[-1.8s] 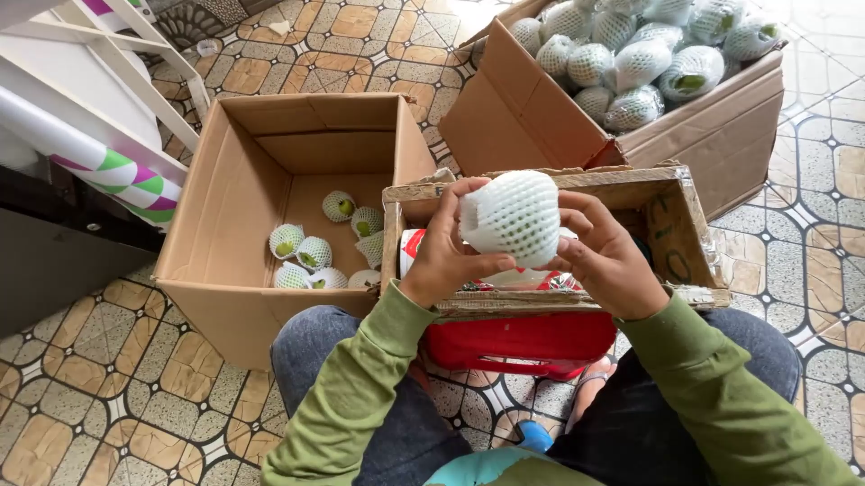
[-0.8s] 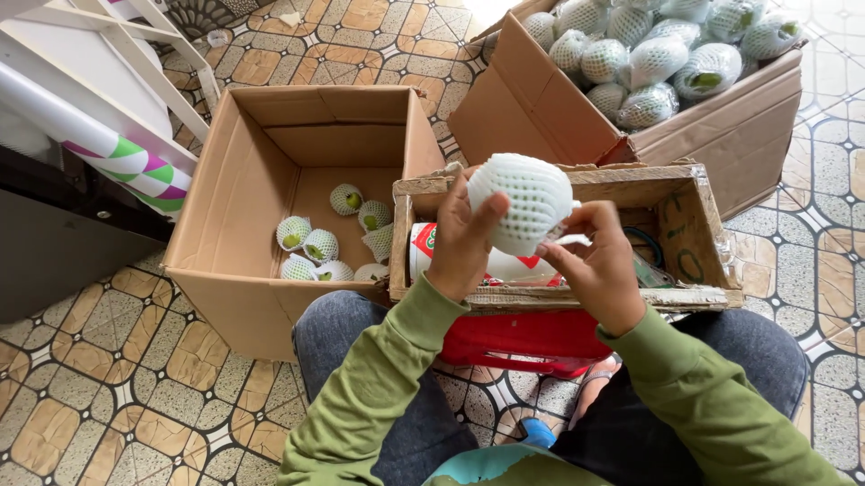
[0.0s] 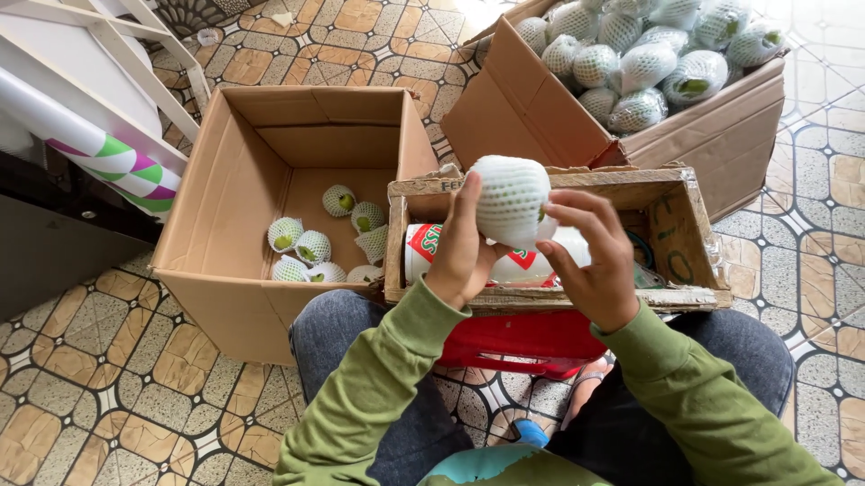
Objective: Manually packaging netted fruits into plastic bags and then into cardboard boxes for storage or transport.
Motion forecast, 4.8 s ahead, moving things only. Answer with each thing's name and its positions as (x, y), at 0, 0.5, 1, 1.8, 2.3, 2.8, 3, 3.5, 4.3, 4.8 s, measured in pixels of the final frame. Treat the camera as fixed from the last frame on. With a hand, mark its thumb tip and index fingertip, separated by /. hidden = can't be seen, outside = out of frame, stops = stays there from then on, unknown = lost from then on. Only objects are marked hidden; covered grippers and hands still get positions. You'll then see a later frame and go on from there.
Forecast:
large green fruit in white foam net: (510, 200) (550, 190) (533, 201) (524, 213) (553, 214) (642, 184) (640, 185) (675, 200) (619, 246) (589, 221)
left hand: (472, 169)/(492, 179) (527, 221)/(511, 207) (536, 246)/(467, 148) (530, 194)/(504, 187) (543, 207)/(532, 189) (551, 291)/(558, 267) (569, 288)/(559, 280) (525, 282)/(554, 253) (556, 207)/(549, 208) (521, 244)/(524, 244)
right hand: (538, 240)/(548, 203) (565, 224)/(574, 198) (560, 234)/(565, 204) (505, 263)/(565, 162) (539, 255)/(562, 167) (647, 198)/(635, 147) (638, 201)/(631, 153) (682, 236)/(662, 168) (642, 287)/(582, 210) (611, 250)/(565, 201)

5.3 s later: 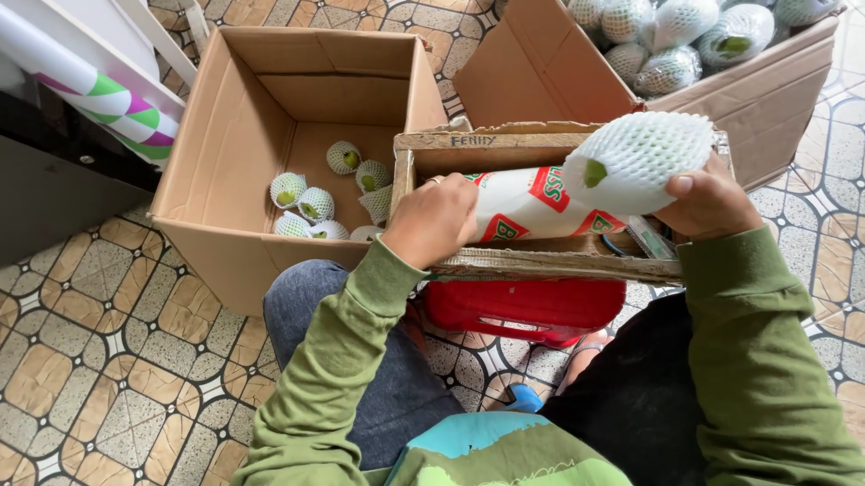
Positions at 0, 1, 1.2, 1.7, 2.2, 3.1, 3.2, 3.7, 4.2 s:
large green fruit in white foam net: (639, 162) (720, 119) (735, 104) (743, 95) (718, 105) (616, 241) (590, 267) (522, 236) (696, 179)
Bliss cling film roll: (530, 205) (532, 184) (531, 186) (512, 225) (510, 243) (512, 226) stops
left hand: (470, 211)/(461, 213) (451, 103)/(443, 115) (457, 84)/(449, 94) (478, 70)/(484, 79) (603, 128)/(602, 135) (601, 59)/(598, 75) (606, 53)/(602, 72) (608, 56)/(603, 80) (632, 116)/(620, 131)
right hand: (667, 183)/(626, 120) (786, 143)/(739, 66) (799, 130)/(751, 50) (812, 114)/(756, 27) (794, 123)/(723, 25) (630, 300)/(613, 134) (598, 327)/(588, 174) (503, 279)/(546, 160) (723, 234)/(682, 89)

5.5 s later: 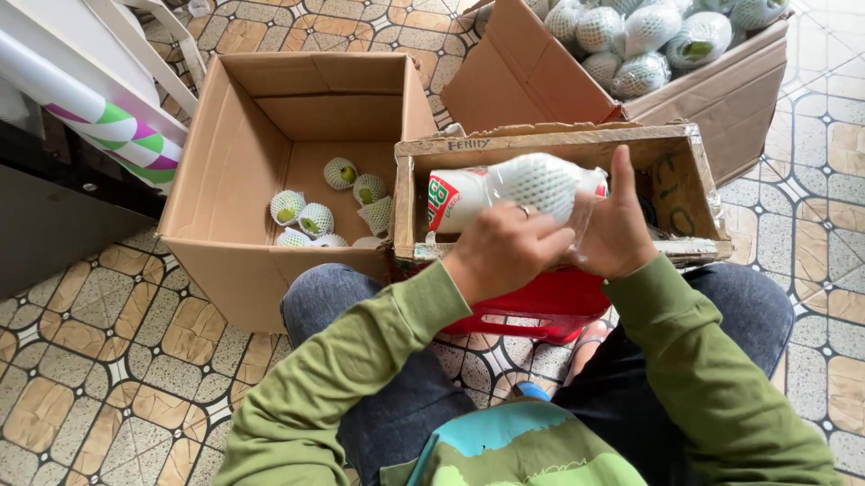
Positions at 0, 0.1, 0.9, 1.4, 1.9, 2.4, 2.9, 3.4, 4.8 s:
left hand: (566, 238)/(557, 243) (560, 251)/(554, 256) (501, 252)/(499, 252) (486, 187)/(504, 192) (565, 170)/(533, 174) (532, 150)/(527, 161) (539, 158)/(532, 155) (558, 212)/(531, 165) (541, 194)/(529, 195)
right hand: (618, 146)/(520, 176) (569, 167)/(519, 197) (567, 164)/(525, 177) (560, 163)/(522, 176) (549, 171)/(530, 188) (556, 246)/(553, 249) (555, 208)/(558, 213) (569, 172)/(542, 179) (533, 220)/(563, 170)

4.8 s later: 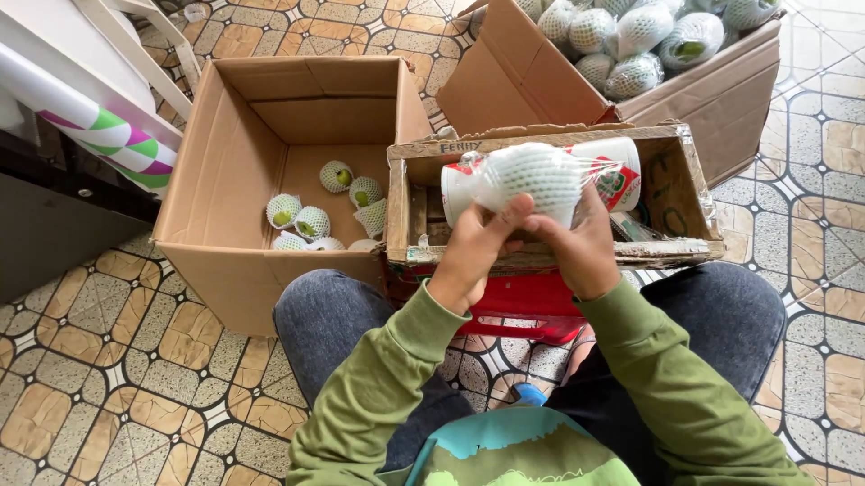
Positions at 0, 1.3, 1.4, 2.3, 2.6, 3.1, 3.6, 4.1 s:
large green fruit in white foam net: (531, 185) (503, 289) (504, 295) (492, 304) (495, 330) (517, 352) (522, 285) (550, 239)
green and metal utility knife: (631, 228) (674, 171) (687, 159) (579, 229) (739, 249) (647, 187) (632, 190) (647, 225)
left hand: (531, 194)/(521, 195) (530, 308)/(506, 271) (529, 312)/(515, 281) (514, 318)/(513, 301) (516, 353)/(489, 309) (538, 392)/(484, 320) (547, 325)/(493, 264) (584, 279)/(542, 217)
right hand: (526, 220)/(555, 170) (705, 198)/(708, 193) (706, 188)/(688, 167) (606, 244)/(614, 224) (762, 265)/(768, 240) (661, 199)/(678, 213) (638, 203)/(650, 194) (559, 282)/(555, 223)

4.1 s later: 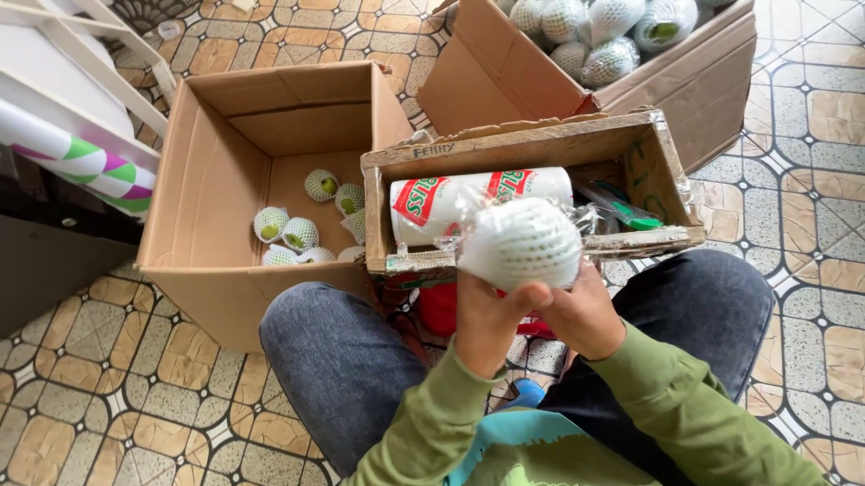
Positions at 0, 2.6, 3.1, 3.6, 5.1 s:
large green fruit in white foam net: (522, 244) hidden hidden hidden outside
small green fruit in white foam net: (355, 225) (356, 213) (331, 220) (408, 184) hidden
left hand: (553, 285)/(511, 223) (380, 223)/(370, 207) (360, 211)/(336, 201) (417, 197)/(431, 146) unknown

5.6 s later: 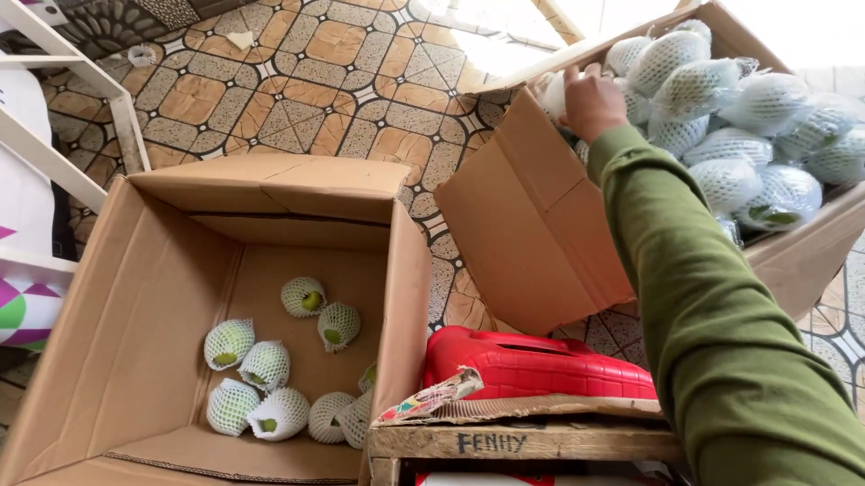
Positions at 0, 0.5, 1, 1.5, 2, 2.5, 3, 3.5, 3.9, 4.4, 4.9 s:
large green fruit in white foam net: (560, 94) (584, 105) stops
right hand: (558, 124)/(575, 71) (610, 161)/(614, 101) outside outside outside outside outside outside outside outside outside

